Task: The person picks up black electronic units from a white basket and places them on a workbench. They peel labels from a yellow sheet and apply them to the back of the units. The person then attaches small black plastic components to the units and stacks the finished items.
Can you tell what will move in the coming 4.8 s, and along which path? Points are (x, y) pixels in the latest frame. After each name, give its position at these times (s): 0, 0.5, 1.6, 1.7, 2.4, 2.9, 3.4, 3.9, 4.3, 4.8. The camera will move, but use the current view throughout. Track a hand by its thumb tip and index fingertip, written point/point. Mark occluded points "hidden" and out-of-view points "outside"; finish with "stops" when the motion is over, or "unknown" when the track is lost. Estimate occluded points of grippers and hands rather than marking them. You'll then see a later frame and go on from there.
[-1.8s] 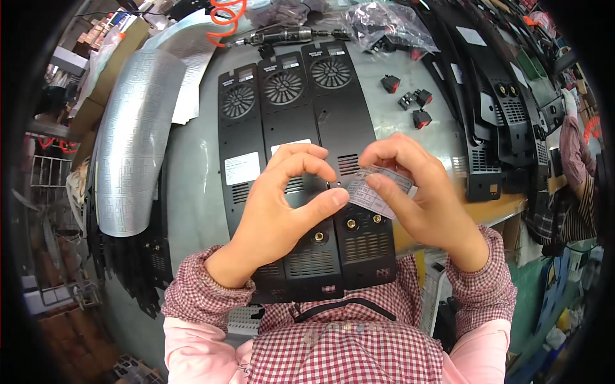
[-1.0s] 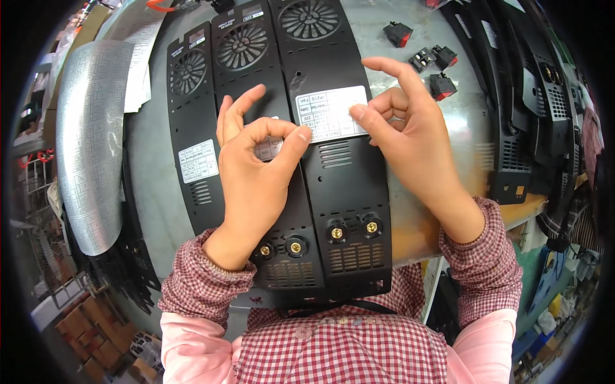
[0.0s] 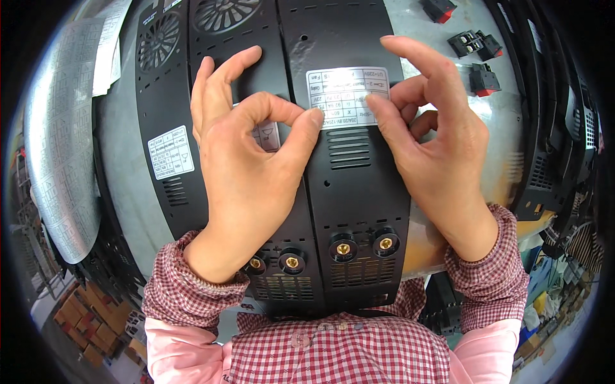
silver printed label: (349, 97) (347, 96) (344, 96) (344, 96) (363, 96) (357, 102) stops
black vented panel: (172, 163) (172, 163) (172, 163) (172, 163) (172, 163) (172, 163) (172, 163) (172, 163) (178, 177) hidden
left hand: (304, 119)/(288, 121) (305, 118)/(286, 122) (304, 113)/(285, 104) (303, 112)/(284, 97) (386, 170)/(381, 86) (169, 138)/(146, 106) (140, 105)/(134, 86) (198, 8)/outside (166, 4)/(153, 4) unknown

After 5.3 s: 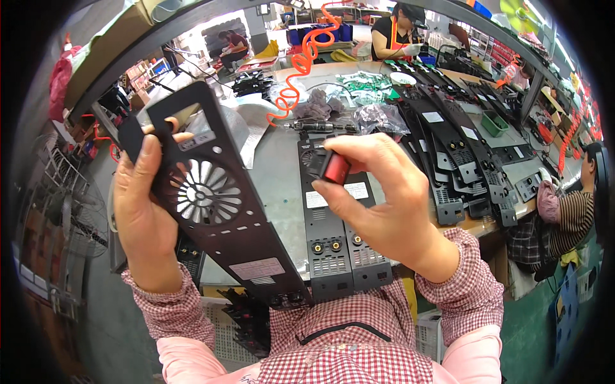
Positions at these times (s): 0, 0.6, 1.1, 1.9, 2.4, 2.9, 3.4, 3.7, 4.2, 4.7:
black vented panel: (240, 245) (222, 302) (206, 304) (193, 303) (185, 310) (226, 221) (261, 216) stops
black vented panel: (325, 223) (325, 223) (325, 223) (325, 223) (325, 223) (325, 223) (325, 223) (325, 223) (320, 214) (309, 159)
black and red rocker switch: (333, 167) (249, 215) (228, 207) (248, 194) (260, 152) (267, 129) (272, 146) (286, 130) stops
black and red rocker switch: (380, 159) (380, 159) (380, 159) (380, 159) (380, 159) (380, 159) (380, 159) (380, 157) (350, 140) (352, 115)
left hand: (144, 143)/(158, 123) (206, 191)/(219, 165) (212, 187)/(225, 165) (244, 192)/(235, 167) (233, 175)/(208, 166) (261, 207)/(248, 181) (259, 174)/(248, 167) (302, 160)/(293, 145) (323, 153)/(307, 140) (294, 89)/(287, 78)
right hand: (329, 185)/(335, 149) (284, 225)/(255, 175) (258, 210)/(242, 167) (282, 199)/(261, 153) (264, 154)/(272, 132) (285, 112)/(286, 103) (387, 163)/(390, 148) (385, 165)/(381, 151) (349, 158)/(347, 138) (355, 130)/(348, 115)

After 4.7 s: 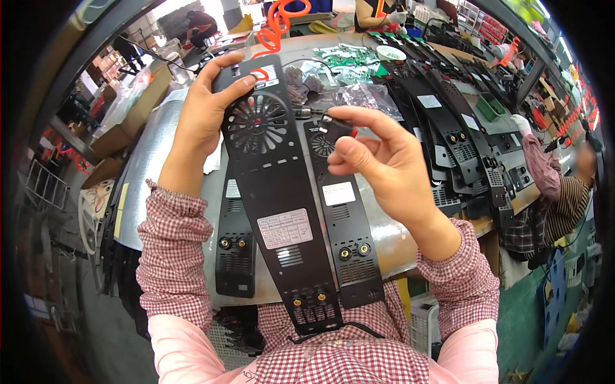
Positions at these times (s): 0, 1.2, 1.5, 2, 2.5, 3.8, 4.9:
silver printed label: (338, 193) (338, 193) (338, 193) (338, 193) (338, 193) (370, 233) (357, 318)
black vented panel: (277, 197) (258, 312) (252, 321) (279, 247) (264, 222) (273, 321) (273, 321)
black vented panel: (344, 213) (344, 213) (344, 213) (344, 213) (344, 213) (346, 198) (377, 250)
black and red rocker switch: (339, 130) (263, 61) (239, 50) (282, 62) (261, 135) hidden (208, 226)
black and red rocker switch: hidden (376, 219) (376, 219) (376, 219) (377, 161) (389, 131) hidden
left hand: (257, 79)/(248, 64) (185, 80)/(222, 50) (191, 81)/(215, 51) (253, 132)/(254, 109) (251, 157)/(238, 144) (305, 70)/(306, 69) (367, 80)/(386, 64)
right hand: (341, 144)/(332, 117) (282, 92)/(212, 35) (214, 46)/(236, 33) (274, 55)/(281, 45) (383, 167)/(382, 152) (399, 151)/(398, 102) (471, 67)/outside

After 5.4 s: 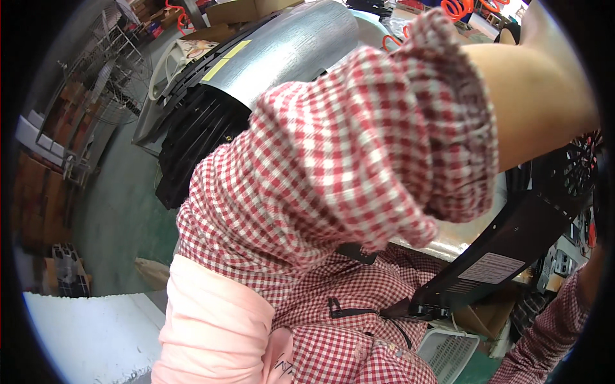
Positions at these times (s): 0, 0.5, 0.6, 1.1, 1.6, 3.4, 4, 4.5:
silver printed label: (491, 268) (491, 267) (487, 257) (440, 151) (400, 142) (389, 142) (561, 135) (547, 144)
black vented panel: (373, 153) (373, 153) (373, 153) (373, 153) (376, 117) hidden hidden hidden
black vented panel: (519, 226) (525, 221) (524, 204) (443, 166) (401, 154) (400, 163) (575, 170) (560, 175)
black and red rocker switch: hidden hidden hidden (468, 60) (434, 81) (439, 61) hidden hidden

